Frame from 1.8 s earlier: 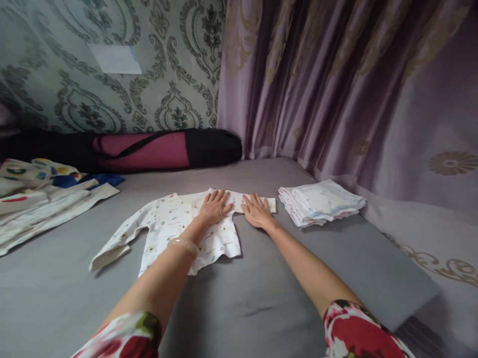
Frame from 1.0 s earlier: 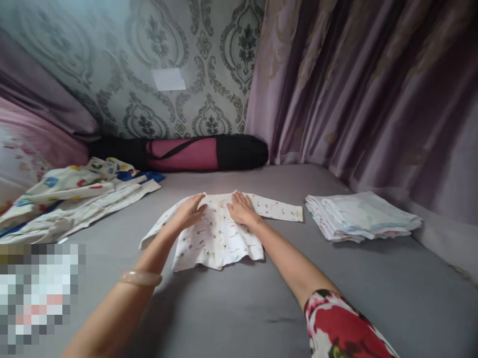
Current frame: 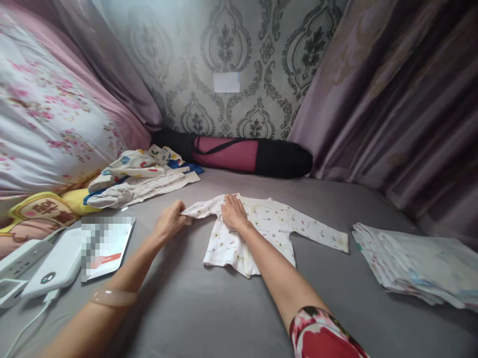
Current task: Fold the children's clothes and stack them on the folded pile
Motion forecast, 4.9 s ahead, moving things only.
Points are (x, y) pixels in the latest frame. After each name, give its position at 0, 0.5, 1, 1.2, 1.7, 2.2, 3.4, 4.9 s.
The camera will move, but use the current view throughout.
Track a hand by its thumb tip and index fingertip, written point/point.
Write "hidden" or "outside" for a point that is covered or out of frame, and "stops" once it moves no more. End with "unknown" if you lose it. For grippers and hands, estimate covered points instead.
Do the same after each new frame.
left hand: (186, 215)/(186, 214) (166, 208)/(169, 206) (182, 204)/(175, 204) unknown
right hand: (222, 205)/(226, 196) (218, 207)/(224, 196) (218, 208)/(222, 196) (215, 207)/(221, 197) (215, 208)/(221, 198) (275, 219)/(270, 223) (297, 269)/(289, 254) (268, 235)/(265, 220)

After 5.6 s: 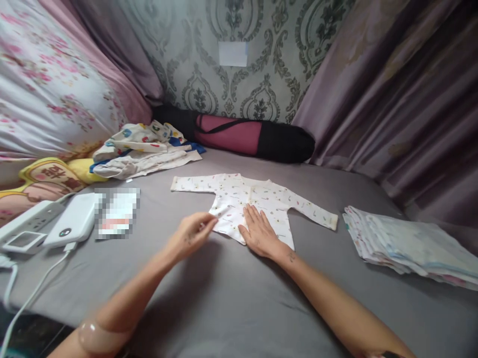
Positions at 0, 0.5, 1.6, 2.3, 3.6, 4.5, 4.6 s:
left hand: (217, 222)/(218, 227) (213, 198)/(212, 202) (214, 198)/(215, 195) (215, 211)/(207, 209) (243, 258)/(251, 252) (237, 227)/(236, 209) (238, 233)/(238, 212)
right hand: (239, 226)/(243, 210) (232, 232)/(225, 235) (245, 241)/(236, 239) (249, 240)/(241, 239) (253, 234)/(249, 239) (246, 229)/(249, 210) (244, 233)/(247, 213)

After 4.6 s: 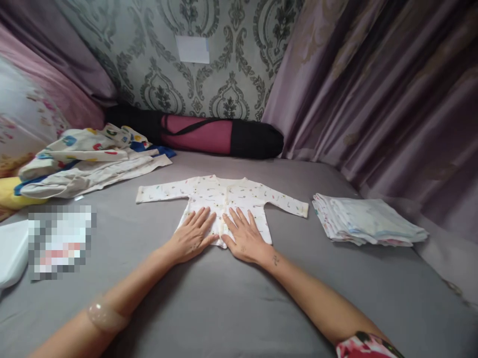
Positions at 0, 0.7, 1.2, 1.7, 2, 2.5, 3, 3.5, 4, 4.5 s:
left hand: (217, 235)/(216, 214) (212, 213)/(209, 207) (212, 200)/(205, 193) (219, 188)/(214, 178) (220, 188)/(214, 178) (233, 221)/(232, 206) (237, 224)/(234, 214) (257, 194)/(261, 189) (265, 201)/(262, 187) (269, 203)/(265, 186)
right hand: (223, 235)/(224, 214) (240, 214)/(244, 204) (233, 199)/(238, 190) (233, 187)/(241, 179) (234, 187)/(242, 179) (235, 213)/(236, 198) (271, 194)/(265, 190) (301, 206)/(300, 203) (305, 183)/(303, 185) (288, 170)/(286, 172)

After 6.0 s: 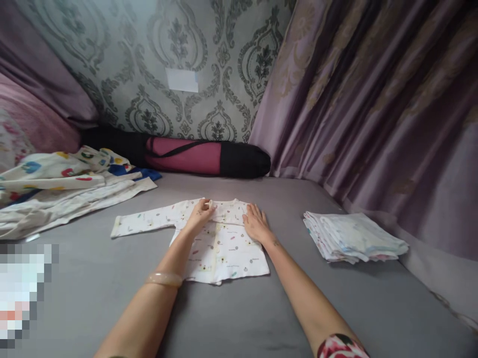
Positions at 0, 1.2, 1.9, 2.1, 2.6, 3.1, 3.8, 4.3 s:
left hand: (216, 207)/(214, 202) (212, 207)/(206, 200) (198, 198)/(194, 196) (194, 196)/(191, 196) (194, 199)/(190, 199) (193, 199)/(190, 199) (185, 200)/(182, 201) (129, 215)/(118, 215)
right hand: (245, 215)/(248, 205) (234, 211)/(244, 202) (211, 213)/(216, 203) (210, 213)/(215, 203) unknown

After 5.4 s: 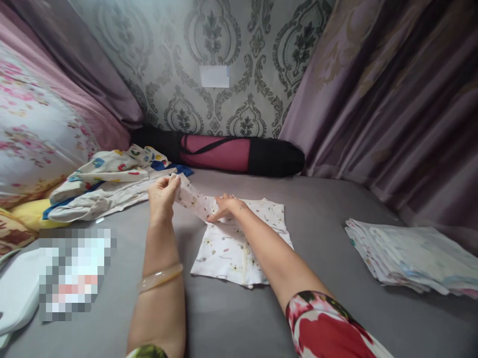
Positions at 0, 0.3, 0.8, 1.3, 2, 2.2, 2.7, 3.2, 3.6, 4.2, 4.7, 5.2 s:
left hand: (180, 178)/(178, 182) (198, 173)/(195, 179) (227, 182)/(228, 188) (217, 218)/(220, 207) (213, 210)/(210, 203) (212, 212)/(213, 204) (233, 208)/(234, 200) (236, 209)/(230, 198) (234, 208)/(225, 199) (231, 204)/(224, 199) (215, 241)/(220, 234) (212, 245)/(217, 233)
right hand: (208, 223)/(216, 197) (213, 212)/(218, 195) (258, 197)/(246, 204) (251, 205)/(249, 208) (256, 207)/(257, 209) (258, 207)/(260, 209) (240, 214)/(239, 201) (243, 213)/(244, 202) (248, 211)/(252, 202) (261, 208)/(268, 201) (257, 252)/(258, 233) (277, 267)/(277, 245)

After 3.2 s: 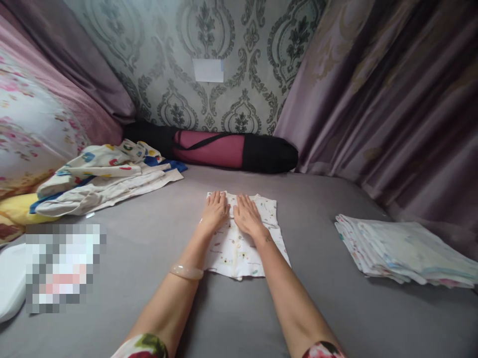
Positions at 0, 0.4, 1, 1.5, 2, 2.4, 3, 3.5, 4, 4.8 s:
left hand: (229, 203)/(223, 193) (227, 202)/(219, 193) (224, 199)/(218, 193) (207, 234)/(213, 228) (204, 238)/(210, 226) (193, 255)/(200, 238) (220, 209)/(223, 205) (236, 206)/(230, 195) (228, 211)/(224, 199) (235, 265)/(234, 239)
right hand: (235, 207)/(237, 197) (241, 205)/(246, 197) (254, 202)/(261, 196) (248, 245)/(250, 227) (266, 259)/(268, 238) (290, 297)/(281, 269) (257, 223)/(254, 228) (240, 204)/(241, 196) (253, 209)/(254, 199) (239, 260)/(242, 237)

